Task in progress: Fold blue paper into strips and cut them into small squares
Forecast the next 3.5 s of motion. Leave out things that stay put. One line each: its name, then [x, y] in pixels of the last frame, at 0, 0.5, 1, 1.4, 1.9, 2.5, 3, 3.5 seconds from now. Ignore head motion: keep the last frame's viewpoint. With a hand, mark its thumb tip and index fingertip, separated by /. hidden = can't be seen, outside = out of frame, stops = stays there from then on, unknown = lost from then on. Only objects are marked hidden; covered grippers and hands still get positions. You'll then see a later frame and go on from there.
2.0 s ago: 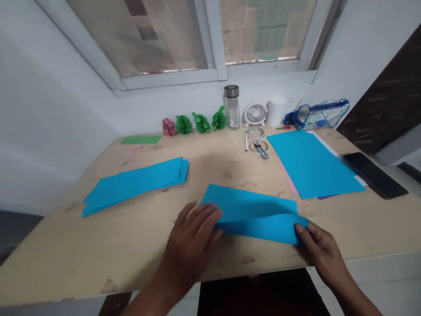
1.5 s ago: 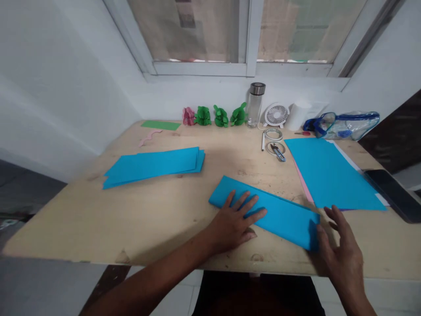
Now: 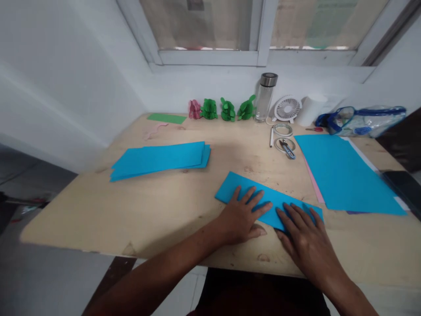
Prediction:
blue paper sheet: [266, 203] [269, 203] [269, 206] [270, 206] stops
right hand: [279, 231]/[276, 211] [267, 240]/[262, 219] [323, 279]/[313, 253] [284, 261]/[279, 234] [284, 261]/[281, 235] [269, 246]/[267, 224] [265, 249]/[261, 223] [262, 247]/[258, 224]

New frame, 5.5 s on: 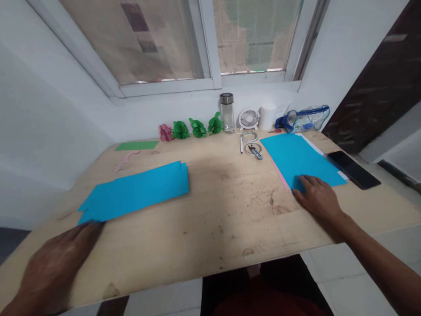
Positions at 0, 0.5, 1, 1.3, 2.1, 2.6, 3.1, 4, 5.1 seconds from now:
blue paper sheet: [299, 160] [299, 160] [299, 160] [300, 161] [291, 193] [245, 228] [245, 228] [242, 227] [242, 225]
right hand: [297, 190]/[299, 180] [303, 191]/[303, 192] [303, 191]/[298, 186] [307, 191]/[299, 186] [309, 239]/[300, 236] [306, 254]/[299, 253] [294, 227]/[295, 232] [269, 243]/[260, 222] [253, 249]/[246, 231]

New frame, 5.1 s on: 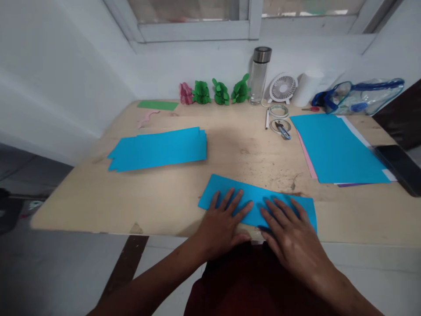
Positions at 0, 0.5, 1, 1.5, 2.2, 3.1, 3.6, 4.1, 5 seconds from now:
blue paper sheet: [258, 204] [258, 207] [253, 206] [254, 203] [257, 186] [258, 187] [269, 190] [230, 184] [159, 149]
left hand: [250, 238]/[253, 206] [250, 239]/[252, 205] [250, 238]/[253, 205] [234, 215]/[243, 211] [257, 227]/[257, 201] [206, 196]/[215, 194] [214, 204]/[224, 201] unknown
right hand: [267, 230]/[262, 211] [246, 243]/[244, 220] [305, 257]/[291, 238] [309, 241]/[301, 222] [266, 224]/[261, 204] [266, 223]/[261, 203] [232, 202]/[227, 197] [284, 196]/[279, 199] [217, 150]/[215, 151]

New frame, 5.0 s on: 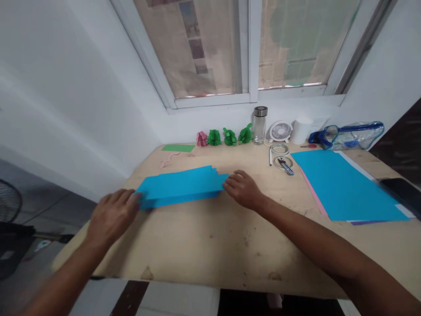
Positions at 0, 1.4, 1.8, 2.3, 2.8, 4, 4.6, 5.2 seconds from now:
blue paper sheet: [341, 184] [342, 181] [333, 191] [275, 219] [274, 217] [289, 228] [346, 225] [345, 239]
blue paper sheet: hidden hidden hidden hidden hidden [280, 250] [335, 230] [337, 252]
left hand: [144, 201]/[148, 196] [245, 213]/[253, 208] [282, 202]/[295, 189] [232, 229]/[235, 235] [229, 217]/[229, 219] [225, 234]/[226, 235] [282, 212]/[282, 216] [278, 235]/[278, 217]
right hand: [228, 187]/[226, 188] [331, 192]/[323, 183] [347, 224]/[325, 201] [318, 254]/[304, 248] [312, 239]/[312, 242] [333, 268]/[337, 270] unknown

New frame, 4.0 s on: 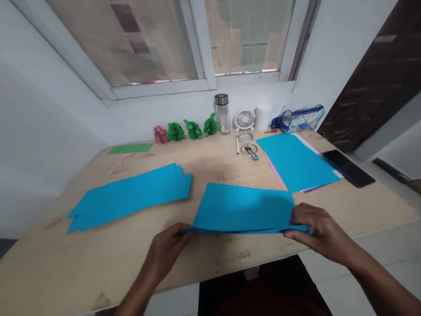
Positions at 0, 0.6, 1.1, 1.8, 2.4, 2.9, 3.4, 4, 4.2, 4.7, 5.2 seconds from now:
blue paper sheet: [247, 211] [292, 196] [292, 208] [317, 181] [275, 226] [218, 262] [221, 257] [224, 245] [223, 242] [223, 238] [222, 193]
blue paper sheet: [247, 231] [290, 201] [292, 219] [302, 206] [306, 182] stops
left hand: [191, 232]/[193, 233] [246, 197]/[247, 200] [244, 218]/[244, 201] [273, 226]/[270, 200] [229, 190]/[226, 165] [157, 247]/[162, 246] [147, 289]/[143, 298] [173, 239]/[172, 226] [177, 251]/[178, 233] [197, 260]/[207, 235] [188, 212]/[199, 195]

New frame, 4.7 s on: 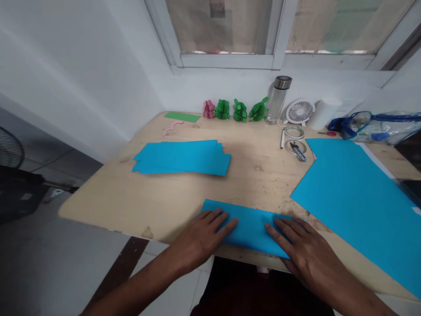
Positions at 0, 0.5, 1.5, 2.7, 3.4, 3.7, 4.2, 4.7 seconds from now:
blue paper sheet: [253, 229] [270, 186] [260, 195] stops
left hand: [225, 238]/[238, 219] [232, 192]/[244, 179] [248, 220]/[249, 195] [247, 218]/[247, 193] [244, 215]/[243, 191] [244, 216]/[243, 191] [248, 223]/[244, 192] [249, 224]/[243, 192]
right hand: [281, 248]/[266, 227] [308, 204]/[293, 184] [266, 212]/[260, 194] [264, 210]/[260, 192] [264, 210]/[260, 192] [257, 213]/[253, 195] [248, 222]/[241, 206] [249, 221]/[240, 205]

